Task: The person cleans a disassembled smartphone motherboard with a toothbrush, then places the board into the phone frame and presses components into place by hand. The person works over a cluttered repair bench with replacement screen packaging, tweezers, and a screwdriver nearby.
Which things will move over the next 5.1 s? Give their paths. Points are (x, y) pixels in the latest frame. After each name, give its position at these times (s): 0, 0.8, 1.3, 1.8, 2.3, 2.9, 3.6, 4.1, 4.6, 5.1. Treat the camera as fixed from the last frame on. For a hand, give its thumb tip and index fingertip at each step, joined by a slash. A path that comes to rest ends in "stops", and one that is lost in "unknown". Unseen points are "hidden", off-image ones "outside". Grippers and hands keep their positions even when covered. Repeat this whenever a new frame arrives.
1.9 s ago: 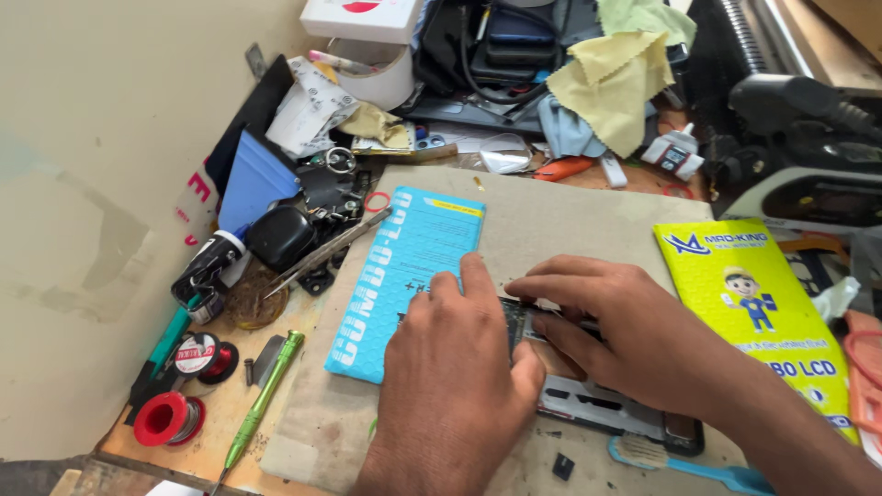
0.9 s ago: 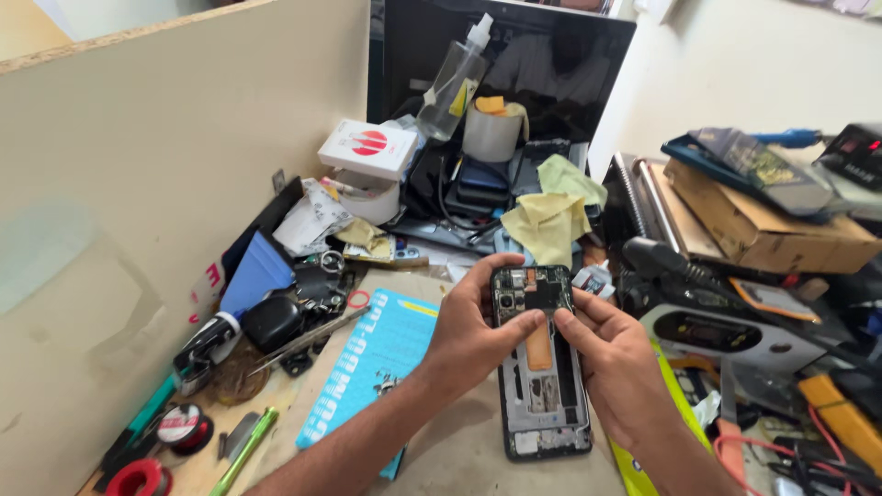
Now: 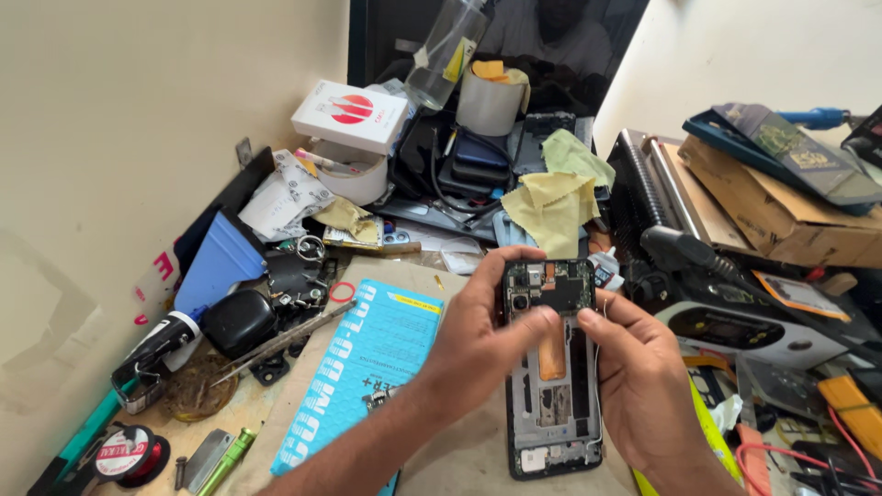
open smartphone frame with motherboard: (553, 366) (559, 371) (564, 368) (561, 367) (565, 372) (566, 391) (549, 378) (544, 376) (544, 371) (550, 376)
left hand: (544, 311)/(540, 260) (534, 318)/(552, 278) (512, 299)/(558, 285) (533, 306)/(558, 287) (534, 296)/(558, 293) (530, 293)/(551, 315) (519, 279)/(537, 293) (543, 314)/(533, 284) (551, 317)/(531, 275) (557, 331)/(541, 277)
right hand: (591, 317)/(569, 296) (569, 321)/(564, 293) (579, 319)/(576, 300) (585, 316)/(573, 295) (593, 315)/(581, 301) (606, 312)/(582, 300) (611, 319)/(563, 297) (600, 330)/(556, 304) (601, 324)/(562, 300) (612, 330)/(570, 302)

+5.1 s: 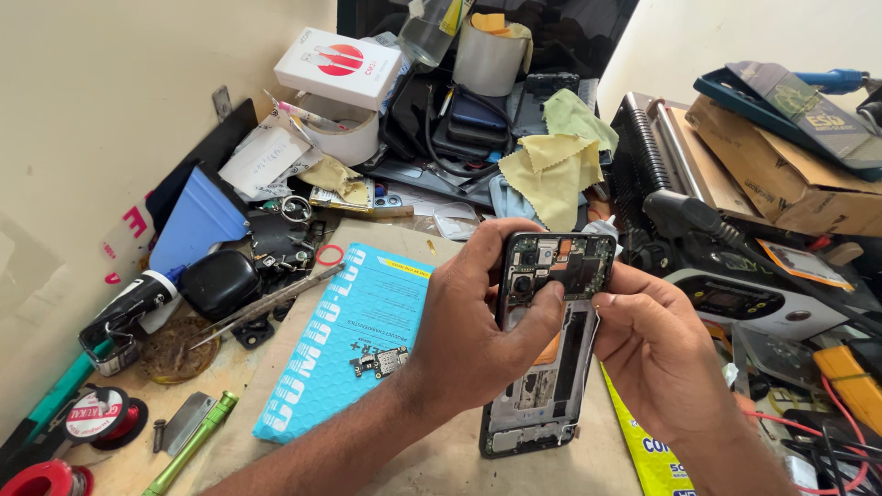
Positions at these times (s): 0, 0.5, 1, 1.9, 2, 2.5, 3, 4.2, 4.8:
open smartphone frame with motherboard: (544, 342) (552, 347) (553, 351) (550, 347) (550, 347) (544, 343) (524, 332) (556, 380) (572, 387)
left hand: (554, 295)/(539, 239) (564, 302)/(548, 242) (567, 309)/(550, 247) (560, 299)/(542, 243) (560, 298)/(542, 242) (551, 292)/(532, 238) (515, 255)/(494, 223) (534, 318)/(529, 304) (544, 333)/(545, 306)
right hand: (609, 296)/(567, 268) (608, 302)/(573, 272) (611, 300)/(573, 275) (611, 292)/(575, 269) (610, 291)/(573, 268) (598, 287)/(564, 266) (559, 303)/(532, 283) (557, 331)/(538, 326) (568, 337)/(564, 351)

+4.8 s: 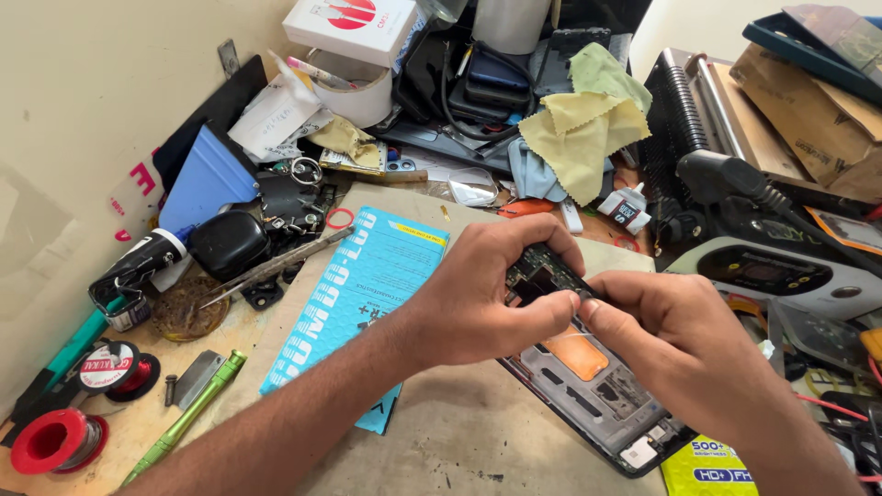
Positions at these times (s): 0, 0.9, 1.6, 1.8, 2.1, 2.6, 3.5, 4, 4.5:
left hand: (562, 301)/(564, 274) (554, 281)/(573, 241) (555, 266)/(552, 237) (553, 265)/(547, 240) (555, 267)/(547, 242) (553, 269)/(550, 249) (560, 270)/(569, 253) (566, 277)/(566, 268) (559, 279)/(566, 277)
right hand: (587, 309)/(582, 323) (602, 297)/(599, 271) (599, 298)/(584, 267) (596, 303)/(579, 274) (596, 309)/(576, 279) (595, 310)/(576, 282) (603, 300)/(587, 277) (600, 310)/(588, 271) (597, 311)/(588, 276)

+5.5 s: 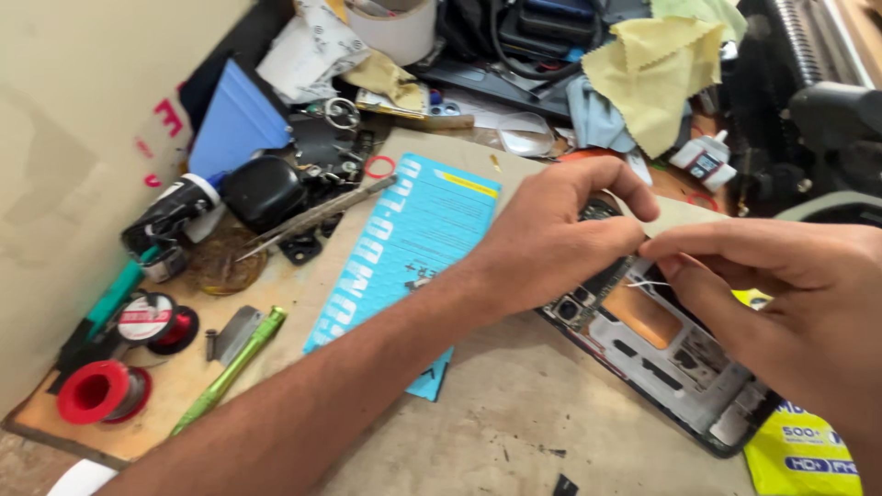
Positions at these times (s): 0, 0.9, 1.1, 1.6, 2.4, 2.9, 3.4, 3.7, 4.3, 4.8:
open smartphone frame with motherboard: (655, 328) (671, 337) (681, 345) (718, 367) (753, 375) (756, 386) (754, 387) (754, 389) (746, 373) (687, 327)
left hand: (633, 228)/(642, 214) (653, 246)/(662, 214) (662, 252)/(684, 206) (668, 215)/(693, 213) (700, 215)/(725, 235) (706, 216)/(736, 233) (712, 238)/(745, 247) (720, 234)/(765, 242) (717, 254)/(721, 262) (643, 188)/(643, 204)
right hand: (677, 260)/(655, 234) (680, 263)/(657, 237) (687, 271)/(665, 268) (767, 289)/(752, 272) (817, 311)/(755, 295) (831, 320)/(765, 312) (830, 328)/(774, 309) (819, 320)/(777, 312) (846, 345)/(756, 293) (761, 305)/(733, 274)

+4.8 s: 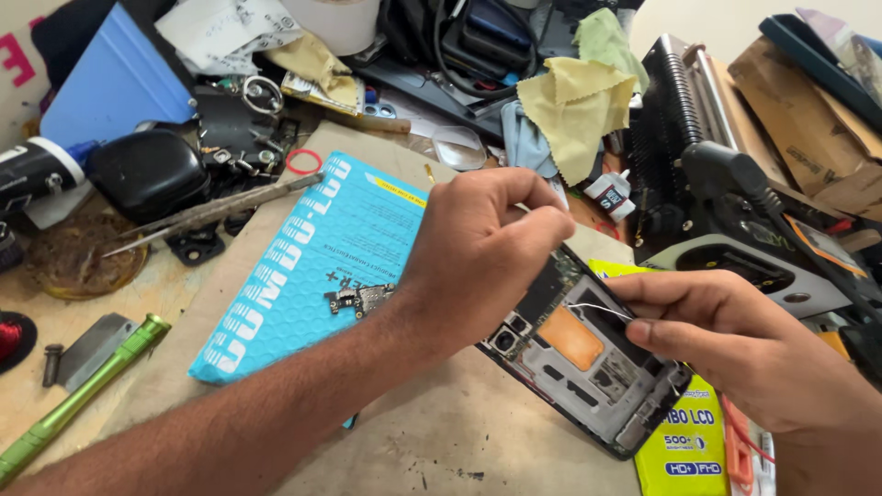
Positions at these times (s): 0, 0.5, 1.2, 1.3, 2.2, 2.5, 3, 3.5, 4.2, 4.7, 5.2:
open smartphone frame with motherboard: (584, 346) (572, 342) (577, 348) (577, 348) (577, 354) (578, 350) (575, 352) (574, 352) (580, 352) (587, 353) (566, 332)
left hand: (559, 218)/(557, 232) (535, 221)/(544, 237) (539, 248)/(551, 252) (546, 260)/(556, 253) (556, 285)/(574, 248) (546, 270)/(560, 227) (537, 269)/(559, 232) (547, 273)/(561, 245) (569, 287)/(572, 254) (564, 275)/(575, 248) (537, 241)/(536, 226)
right hand: (641, 327)/(620, 298) (627, 308)/(620, 295) (587, 293)/(569, 303) (591, 295)/(570, 305) (577, 301)/(563, 275) (573, 297)/(595, 259) (576, 298)/(596, 271) (578, 296)/(598, 269) (586, 311)/(586, 275) (590, 300)/(580, 270) (593, 307)/(598, 267)

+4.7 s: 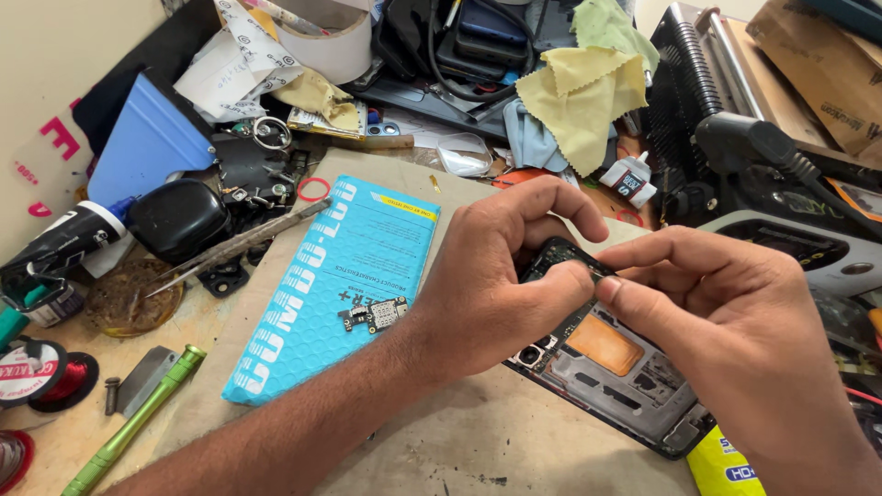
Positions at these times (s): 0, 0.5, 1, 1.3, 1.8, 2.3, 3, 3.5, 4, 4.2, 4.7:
open smartphone frame with motherboard: (615, 349) (592, 328) (593, 327) (590, 329) (591, 329) (590, 330) (590, 329) (589, 333) (575, 336) (574, 337) (599, 330)
left hand: (578, 271)/(589, 241) (551, 238)/(549, 223) (546, 239)/(555, 221) (543, 242)/(553, 223) (544, 245)/(553, 224) (541, 248)/(552, 224) (547, 250)/(555, 219) (558, 262)/(557, 230) (556, 263)/(574, 237) (552, 266)/(571, 235) (544, 263)/(563, 210)
right hand: (615, 293)/(603, 262) (618, 300)/(619, 258) (599, 281)/(605, 251) (596, 273)/(602, 247) (594, 278)/(600, 245) (597, 282)/(599, 246) (597, 285)/(594, 247) (599, 298)/(594, 258) (587, 310)/(586, 269) (579, 306)/(586, 265) (602, 271)/(609, 240)

